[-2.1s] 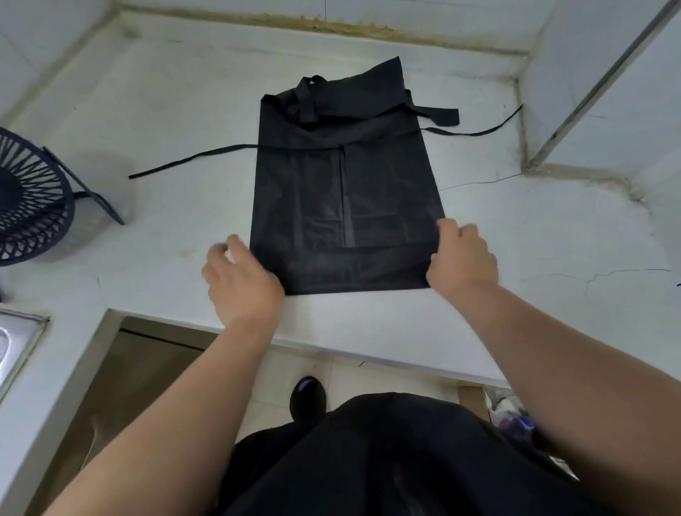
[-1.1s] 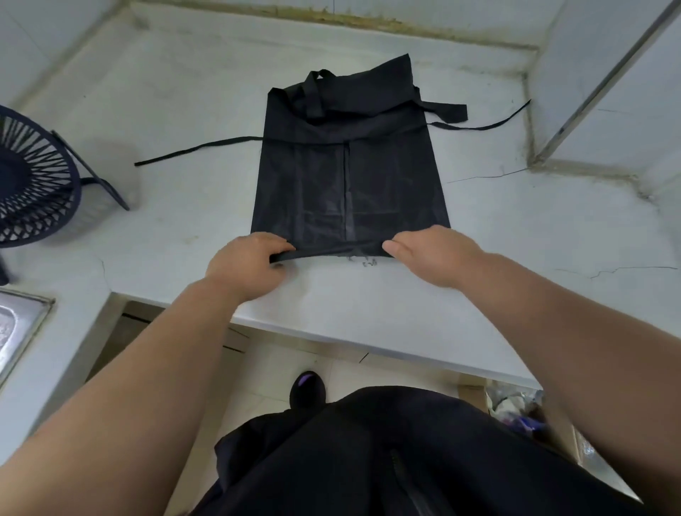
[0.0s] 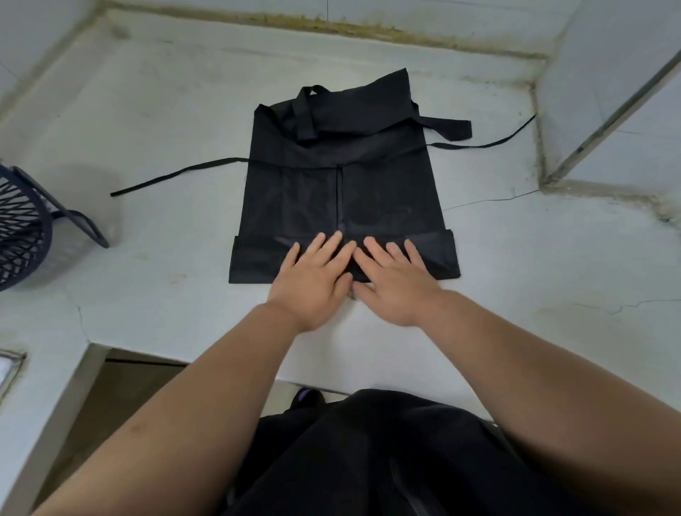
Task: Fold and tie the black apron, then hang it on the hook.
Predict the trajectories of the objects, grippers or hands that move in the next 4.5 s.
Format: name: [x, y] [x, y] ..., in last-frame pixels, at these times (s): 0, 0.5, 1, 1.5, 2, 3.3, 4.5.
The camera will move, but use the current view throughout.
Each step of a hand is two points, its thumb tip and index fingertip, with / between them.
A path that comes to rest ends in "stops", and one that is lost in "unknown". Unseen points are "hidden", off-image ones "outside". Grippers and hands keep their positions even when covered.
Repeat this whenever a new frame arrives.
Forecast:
black apron with gold print: [340, 186] [339, 176] [341, 187] [338, 184] [343, 197] [356, 272] [348, 254]
left hand: [343, 272]/[350, 238] [300, 272]/[285, 232] [248, 229]/[244, 239] [332, 260]/[328, 222] [306, 261]/[299, 226] [267, 290]/[233, 261] [279, 314]/[300, 313]
right hand: [354, 278]/[354, 243] [388, 245]/[394, 252] [418, 250]/[427, 246] [356, 260]/[367, 223] [387, 258]/[408, 235] [482, 295]/[494, 285] [399, 333]/[422, 321]

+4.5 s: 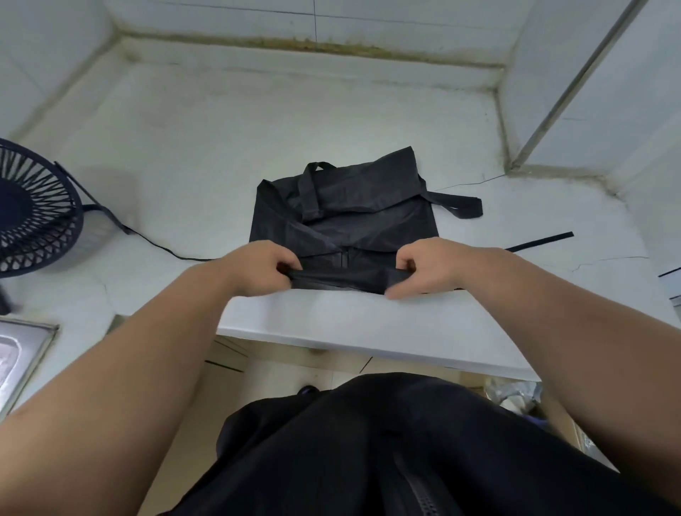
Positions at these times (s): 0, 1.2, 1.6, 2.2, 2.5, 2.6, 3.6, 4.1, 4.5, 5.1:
black apron with gold print: [343, 226] [345, 218] [345, 236] [347, 237] [349, 213] [349, 205] [352, 209] [350, 207] [350, 206] [350, 189]
left hand: [284, 281]/[303, 280] [344, 273]/[342, 240] [301, 255]/[296, 266] [313, 180]/[302, 178] [342, 104]/[343, 108] [340, 85]/[339, 76] [324, 95]/[324, 72] [311, 184]/[320, 174] [339, 281]/[336, 260] [310, 234]/[316, 241]
right hand: [389, 291]/[409, 279] [362, 267]/[369, 238] [393, 233]/[414, 251] [428, 194]/[431, 195] [407, 116]/[410, 112] [413, 100]/[424, 97] [416, 88]/[432, 56] [392, 183]/[390, 175] [382, 265]/[374, 253] [394, 259]/[390, 252]

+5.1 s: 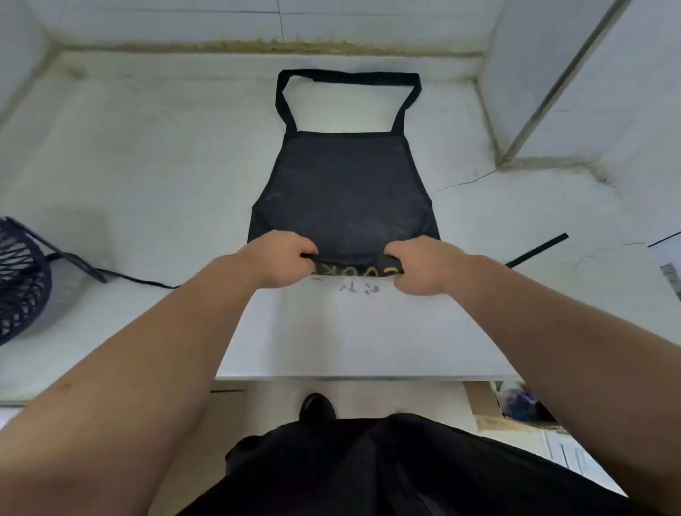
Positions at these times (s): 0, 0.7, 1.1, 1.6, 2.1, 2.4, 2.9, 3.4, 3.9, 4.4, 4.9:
black apron with gold print: [345, 205] [345, 191] [347, 193] [338, 196] [345, 199] [345, 200] [346, 190] [340, 196] [340, 194] [338, 199] [335, 197]
left hand: [308, 258]/[315, 263] [309, 207]/[308, 200] [346, 255]/[335, 210] [328, 228]/[319, 234] [345, 228]/[338, 195] [345, 250]/[325, 199] [329, 182]/[311, 183] [339, 227]/[328, 191] [339, 200]/[334, 171] [255, 207]/[227, 193] [285, 184]/[264, 198]
right hand: [399, 274]/[394, 267] [388, 201]/[403, 198] [351, 249]/[378, 209] [380, 231]/[388, 229] [375, 230]/[365, 194] [364, 228]/[372, 211] [367, 172]/[379, 169] [352, 205]/[357, 195] [350, 192]/[350, 174] [363, 196]/[378, 167] [360, 198]/[377, 169]

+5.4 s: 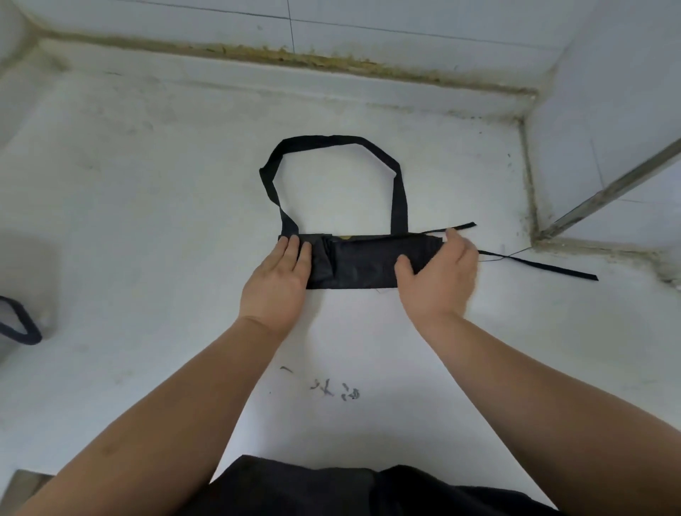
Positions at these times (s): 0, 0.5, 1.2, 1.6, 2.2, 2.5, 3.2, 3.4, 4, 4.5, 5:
black apron with gold print: [364, 261] [352, 263] [337, 261] [326, 263] [327, 264] [323, 265] [324, 265] [326, 264] [343, 259] [329, 258] [332, 266]
left hand: [287, 268]/[302, 236] [287, 280]/[314, 231] [333, 246]/[337, 232] [315, 228]/[318, 225] [325, 224]/[331, 230] [333, 232]/[334, 251] [324, 229]/[333, 240] [323, 228]/[333, 233] [324, 236]/[331, 237] [280, 247]/[290, 249] [266, 262]/[275, 259]
right hand: [404, 255]/[450, 228] [405, 253]/[410, 237] [331, 252]/[343, 253] [340, 207]/[325, 214] [335, 223]/[330, 226] [326, 235]/[325, 237] [324, 238]/[325, 244] [347, 232]/[336, 198] [389, 234]/[388, 225] [367, 238]/[374, 248] [391, 247]/[384, 248]

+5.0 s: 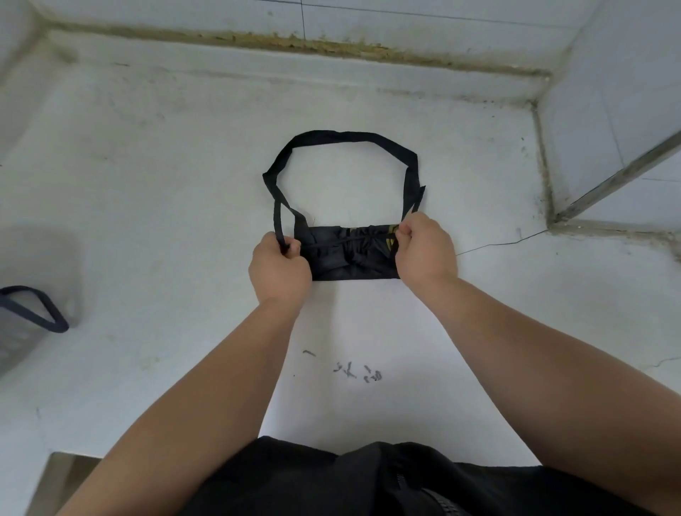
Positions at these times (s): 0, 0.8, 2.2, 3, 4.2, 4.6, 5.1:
black apron with gold print: [349, 252] [337, 204] [357, 241] [346, 248] [348, 289] [344, 296] [349, 289]
left hand: [284, 250]/[293, 246] [289, 218]/[289, 214] [342, 259]/[344, 251] [314, 223]/[320, 252] [336, 247]/[347, 244] [340, 249]/[355, 249] [342, 251]/[352, 247]
right hand: [407, 232]/[400, 233] [397, 206]/[386, 184] [364, 250]/[381, 233] [389, 235]/[365, 188] [352, 247]/[347, 263] [339, 263]/[356, 264] [352, 255]/[330, 246]

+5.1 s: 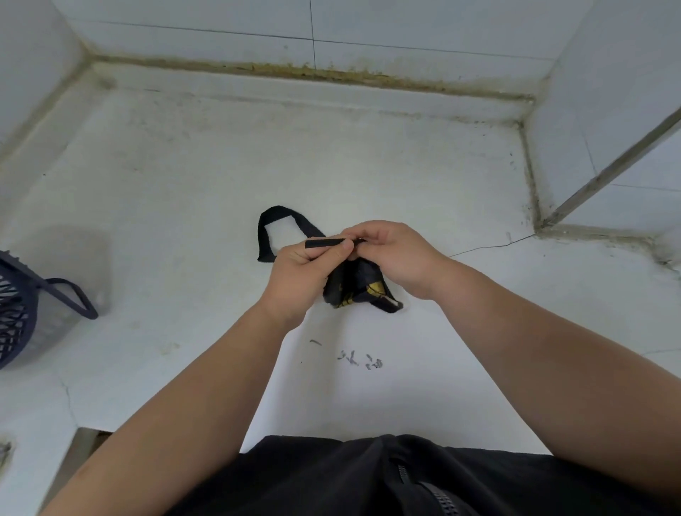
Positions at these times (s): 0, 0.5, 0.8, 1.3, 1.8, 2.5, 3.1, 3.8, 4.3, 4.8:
black apron with gold print: [352, 280] [343, 267] [344, 266] [353, 265] [341, 260] [342, 270] [345, 272] [341, 271] [337, 267] [330, 262]
left hand: [346, 245]/[355, 242] [317, 245]/[327, 244] [304, 244]/[317, 250] [324, 232]/[338, 238] [318, 226]/[326, 235] [346, 242]/[342, 228] [340, 244]/[331, 227] [341, 251]/[339, 243] [322, 241]/[321, 242] [309, 248]/[307, 250]
right hand: [355, 250]/[336, 241] [376, 228]/[377, 224] [395, 234]/[395, 230] [359, 230]/[369, 254] [353, 226]/[357, 250] [353, 237]/[345, 233] [353, 232]/[346, 246] [353, 247]/[350, 250] [350, 234]/[353, 244] [358, 235]/[361, 245]

